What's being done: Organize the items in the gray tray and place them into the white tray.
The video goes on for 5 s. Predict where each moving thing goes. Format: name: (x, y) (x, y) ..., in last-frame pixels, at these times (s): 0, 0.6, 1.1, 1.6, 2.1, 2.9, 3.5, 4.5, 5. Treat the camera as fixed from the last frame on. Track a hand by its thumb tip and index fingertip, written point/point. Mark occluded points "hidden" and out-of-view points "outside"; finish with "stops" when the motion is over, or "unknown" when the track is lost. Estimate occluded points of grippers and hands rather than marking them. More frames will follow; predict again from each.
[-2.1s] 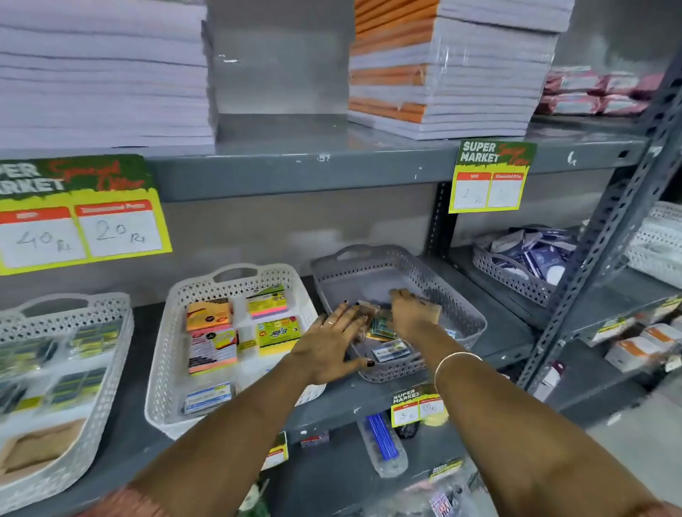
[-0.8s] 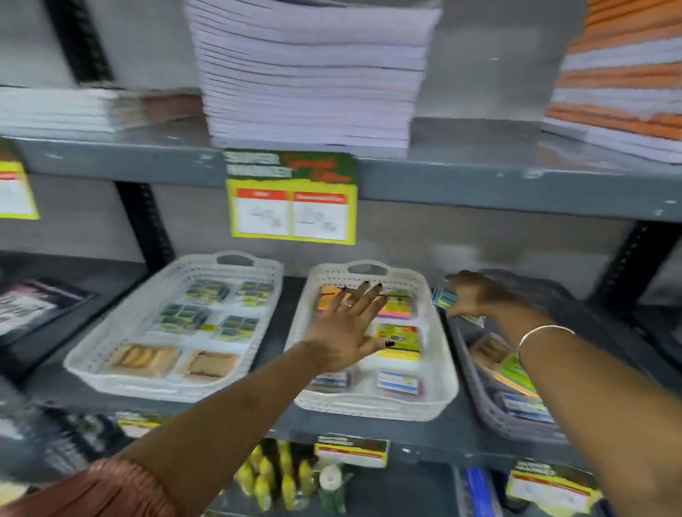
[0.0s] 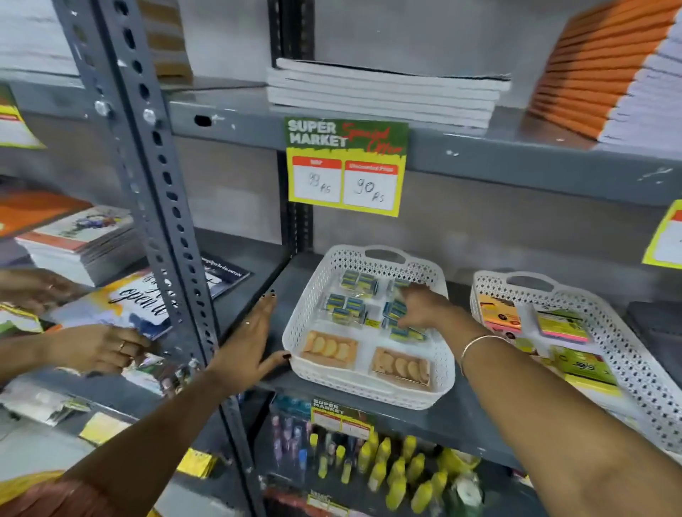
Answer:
clear pack of blue-green erasers: (396, 313) (392, 325) (392, 326) (401, 326) stops
clear box with blue-white label: outside outside outside outside outside outside outside (621, 410) (635, 417)
left hand: (294, 360)/(276, 303) (296, 389)/(289, 328) (294, 390)/(285, 325) (405, 359)/(375, 284) outside outside outside (638, 438)/(559, 376) outside
right hand: (396, 321)/(403, 297) (393, 338)/(396, 308) (391, 339)/(395, 297) (504, 303)/(510, 276) outside outside outside (614, 427)/(593, 393) outside/(677, 348)

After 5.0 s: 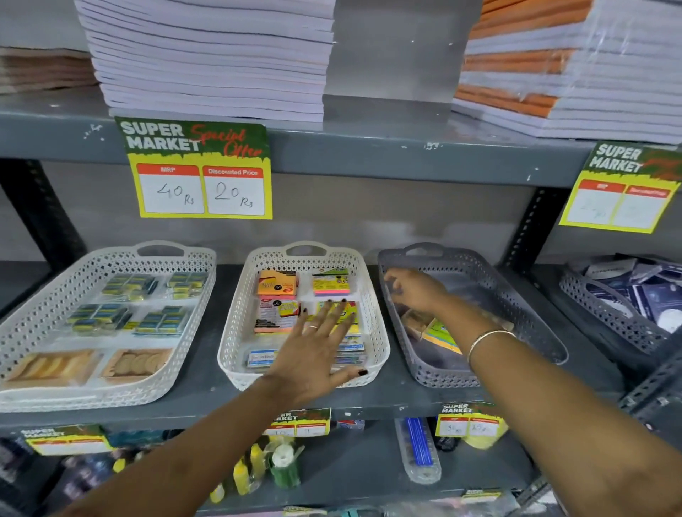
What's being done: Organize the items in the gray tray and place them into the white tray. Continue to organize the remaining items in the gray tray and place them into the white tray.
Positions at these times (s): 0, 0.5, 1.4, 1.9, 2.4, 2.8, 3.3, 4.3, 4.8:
small wooden box with discs: (417, 322) (414, 324) (386, 261) (134, 302) (116, 353) (118, 357) (135, 355) stops
green sticky note pack: (442, 336) (442, 336) (442, 336) (442, 336) (442, 336) (442, 336) (442, 336) (437, 329) (433, 318)
left hand: (372, 365)/(360, 306) (424, 373)/(423, 326) (356, 337)/(347, 290) (64, 391)/(83, 327) (34, 385)/(79, 335) (37, 384)/(79, 336) (96, 353)/(103, 290) (426, 379)/(425, 329) (422, 374)/(424, 329)
right hand: (395, 297)/(389, 281) (424, 315)/(406, 301) (372, 263)/(378, 251) (134, 318)/(168, 310) (122, 372)/(136, 331) (135, 376)/(138, 334) (160, 322)/(175, 284) (434, 351)/(441, 322) (431, 330)/(441, 302)

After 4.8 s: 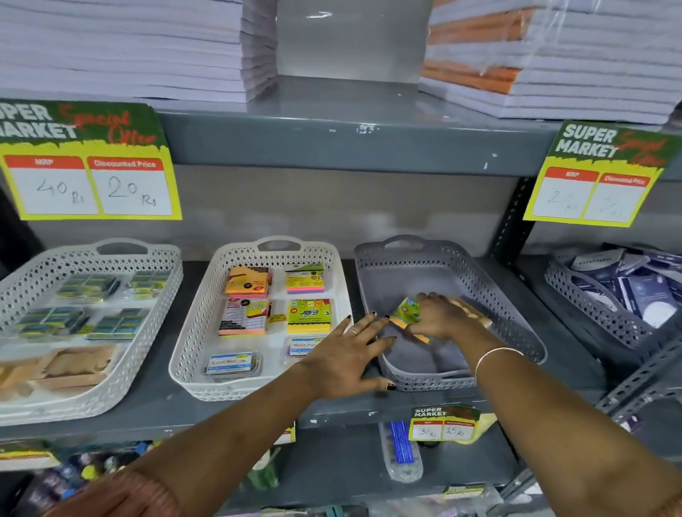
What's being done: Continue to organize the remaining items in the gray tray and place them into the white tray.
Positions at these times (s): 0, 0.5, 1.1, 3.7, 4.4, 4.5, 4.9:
green sticky note pack: (408, 316) (319, 269) (302, 314) (311, 314) stops
clear box with blue-white label: (476, 351) (476, 351) (476, 351) hidden (215, 347) (217, 354) (218, 355)
left hand: (390, 379)/(394, 330) (210, 351)/(193, 295) (199, 423)/(188, 365) stops
right hand: (406, 328)/(418, 299) (319, 289)/(328, 254) (304, 331)/(307, 295) (407, 324)/(417, 318) (224, 360)/(231, 338) (229, 364)/(233, 343) (219, 371)/(226, 337)

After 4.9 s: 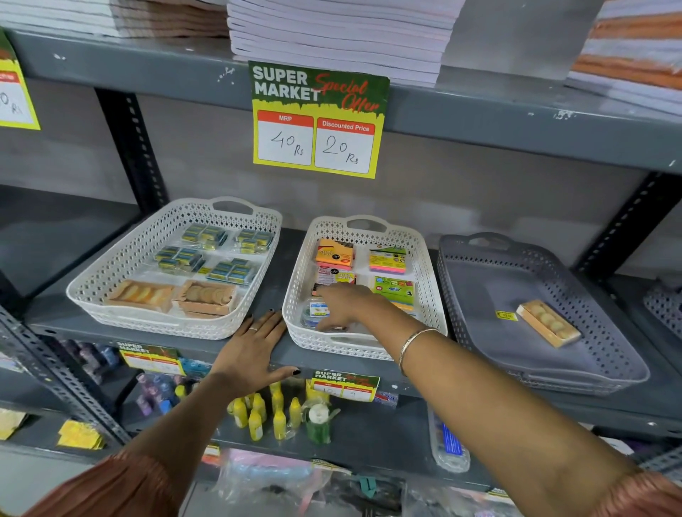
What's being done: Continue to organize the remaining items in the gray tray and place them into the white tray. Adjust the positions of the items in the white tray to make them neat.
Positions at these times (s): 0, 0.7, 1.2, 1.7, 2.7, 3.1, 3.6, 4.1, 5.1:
light wooden box with discs: (549, 323) (562, 326) (545, 323) (521, 304) (257, 213) (116, 272) (108, 284) (109, 281) (137, 288)
left hand: (298, 367)/(287, 317) (300, 366)/(285, 319) (301, 364)/(284, 322) (301, 363)/(286, 320) (170, 325)/(142, 277) (85, 350)/(62, 293) (103, 335)/(96, 290) (75, 318)/(76, 285) (162, 298)/(175, 252)
right hand: (317, 325)/(322, 298) (506, 306)/(540, 295) (504, 307)/(532, 304) (526, 307)/(544, 298) (264, 229)/(278, 204) (124, 289)/(153, 259) (135, 304)/(138, 265) (131, 296)/(146, 253) (210, 306)/(211, 265)

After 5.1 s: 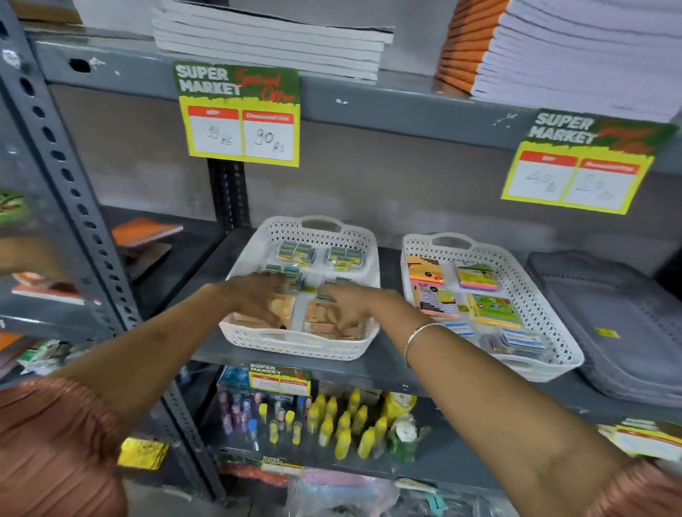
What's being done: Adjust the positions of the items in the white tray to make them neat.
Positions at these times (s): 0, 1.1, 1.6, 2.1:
clear box with blue-white label: (523, 341) (505, 339) (516, 344) (497, 346)
clear box with blue-white label: (458, 329) (452, 333) (458, 329) (427, 337)
left hand: (289, 319)/(289, 272) (442, 346)/(445, 321) (474, 333)/(463, 298) (431, 314)/(435, 284)
right hand: (337, 326)/(326, 285) (515, 353)/(496, 332) (497, 330)/(490, 313) (494, 332)/(477, 292)

